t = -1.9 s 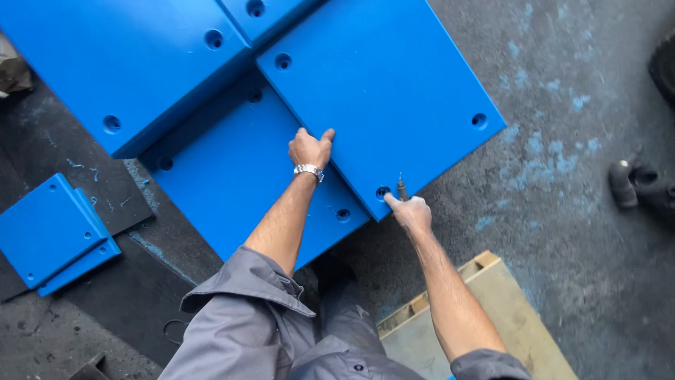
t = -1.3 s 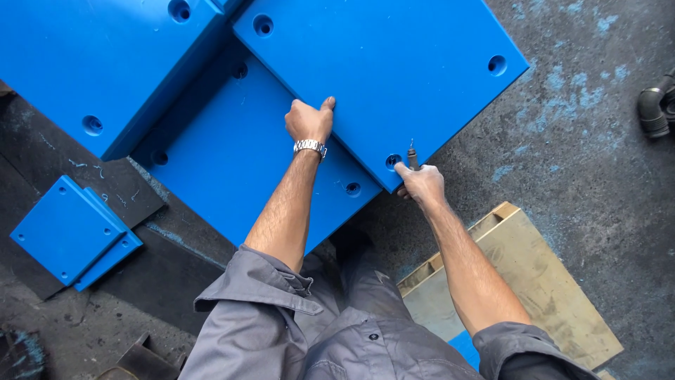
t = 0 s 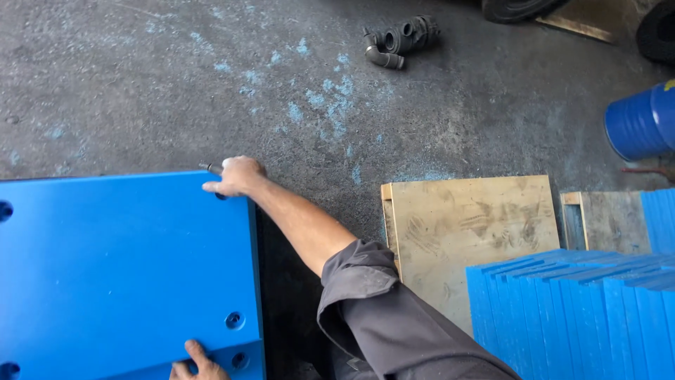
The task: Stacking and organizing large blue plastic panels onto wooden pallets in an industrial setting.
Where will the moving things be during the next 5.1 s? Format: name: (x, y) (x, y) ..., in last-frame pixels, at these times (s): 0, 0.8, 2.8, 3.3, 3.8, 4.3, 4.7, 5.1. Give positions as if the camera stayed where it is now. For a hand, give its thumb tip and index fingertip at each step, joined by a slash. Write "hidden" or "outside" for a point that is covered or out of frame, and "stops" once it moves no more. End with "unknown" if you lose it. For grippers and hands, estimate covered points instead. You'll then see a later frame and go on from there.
handheld deburring tool: (214, 169) (216, 179) hidden hidden hidden hidden outside outside
left hand: (190, 340)/(190, 349) (111, 334)/(119, 350) unknown

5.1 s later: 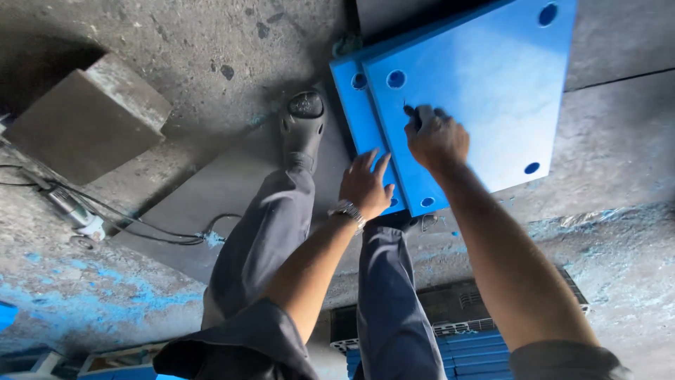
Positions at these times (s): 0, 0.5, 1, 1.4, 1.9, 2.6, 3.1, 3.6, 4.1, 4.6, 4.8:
handheld deburring tool: (413, 115) (414, 84) (386, 84) (405, 72) (428, 74) outside (533, 5) (560, 4) (533, 123) (550, 157) (550, 161)
left hand: (392, 186)/(386, 157) (381, 157)/(398, 116) (379, 161)/(394, 130) (379, 158)/(390, 115) (392, 138)/(389, 108) (401, 87)/(443, 16) (396, 77)/(445, 14) (402, 82)/(447, 14) (420, 97)/(460, 17) stops
right hand: (410, 125)/(422, 113) (412, 94)/(424, 93) (384, 84)/(389, 105) (406, 76)/(405, 84) (432, 80)/(422, 85) (563, 3)/outside (534, 5)/(540, 23) (563, 6)/(575, 15) (538, 122)/(533, 132) (545, 168)/(553, 171) (544, 170)/(553, 172)

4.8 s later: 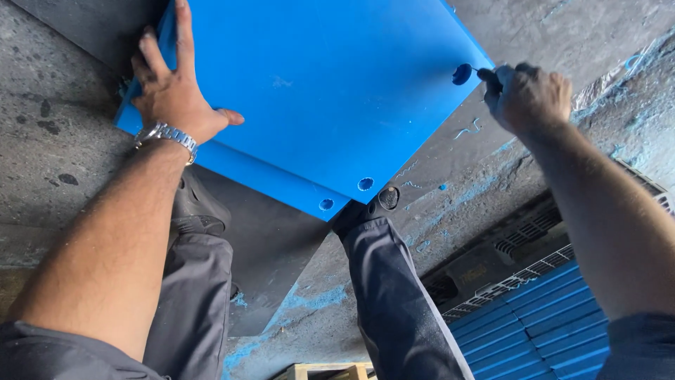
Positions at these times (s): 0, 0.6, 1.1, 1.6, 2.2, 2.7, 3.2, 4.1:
blue plastic panel with corner holes: (322, 58) (322, 58) (322, 58) (322, 58) (322, 58) (322, 58) (295, 54) (220, 35)
handheld deburring tool: (486, 76) (480, 83) (399, 198) (387, 197) (371, 194) (378, 209) (283, 53) outside
left hand: (240, 122)/(180, 9) (246, 121)/(190, 14) (245, 119)/(199, 27) (245, 116)/(199, 44) (246, 115)/(199, 35) (251, 117)/(199, 41) (207, 180)/(147, 125) (188, 190)/(171, 130)
right hand: (484, 92)/(500, 87) (476, 89)/(483, 105) (403, 202)/(411, 199) (386, 202)/(396, 208) (370, 193)/(371, 210) (389, 205)/(377, 209) (281, 66)/(290, 54) outside

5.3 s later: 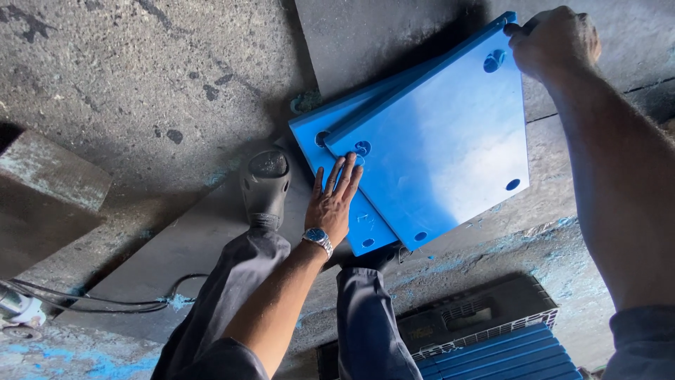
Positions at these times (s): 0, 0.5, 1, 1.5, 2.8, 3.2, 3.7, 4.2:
handheld deburring tool: (514, 30) (518, 26) (487, 40) (524, 28) (442, 82) (508, 45) (525, 33) (498, 44)
right hand: (519, 38)/(534, 40) (508, 43)/(523, 44) (481, 47)/(504, 37) (524, 41)/(541, 28) (438, 85)/(446, 83) (511, 51)/(518, 49) (529, 41)/(533, 42) (500, 51)/(506, 50)

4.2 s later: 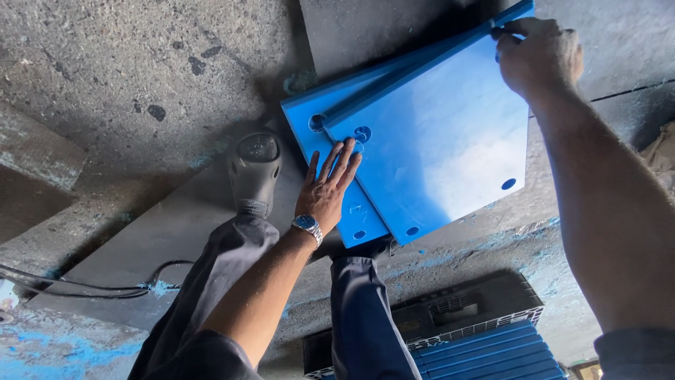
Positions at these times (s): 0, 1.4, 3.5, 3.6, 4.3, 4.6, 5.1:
blue plastic panel with corner holes: (440, 127) (440, 127) outside outside outside outside outside
handheld deburring tool: (500, 34) (414, 168) outside outside outside outside outside
left hand: (326, 189)/(359, 153) (365, 170)/(367, 144) outside outside outside outside outside
right hand: (501, 41)/(508, 41) (402, 175)/(409, 172) outside outside outside outside outside

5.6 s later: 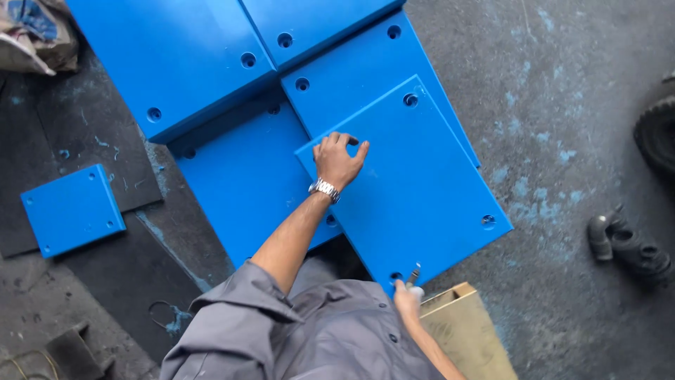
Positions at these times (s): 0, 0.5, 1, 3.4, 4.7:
blue plastic panel with corner holes: (406, 188) (397, 153) (392, 139) (398, 152) hidden
handheld deburring tool: (413, 277) (487, 229) (498, 181) (369, 273) outside
left hand: (364, 146)/(350, 146) (370, 221)/(342, 225) (360, 222)/(363, 230) unknown
right hand: (396, 279)/(401, 290) (476, 221)/(471, 230) (485, 177)/(490, 190) (366, 279)/(377, 271) outside

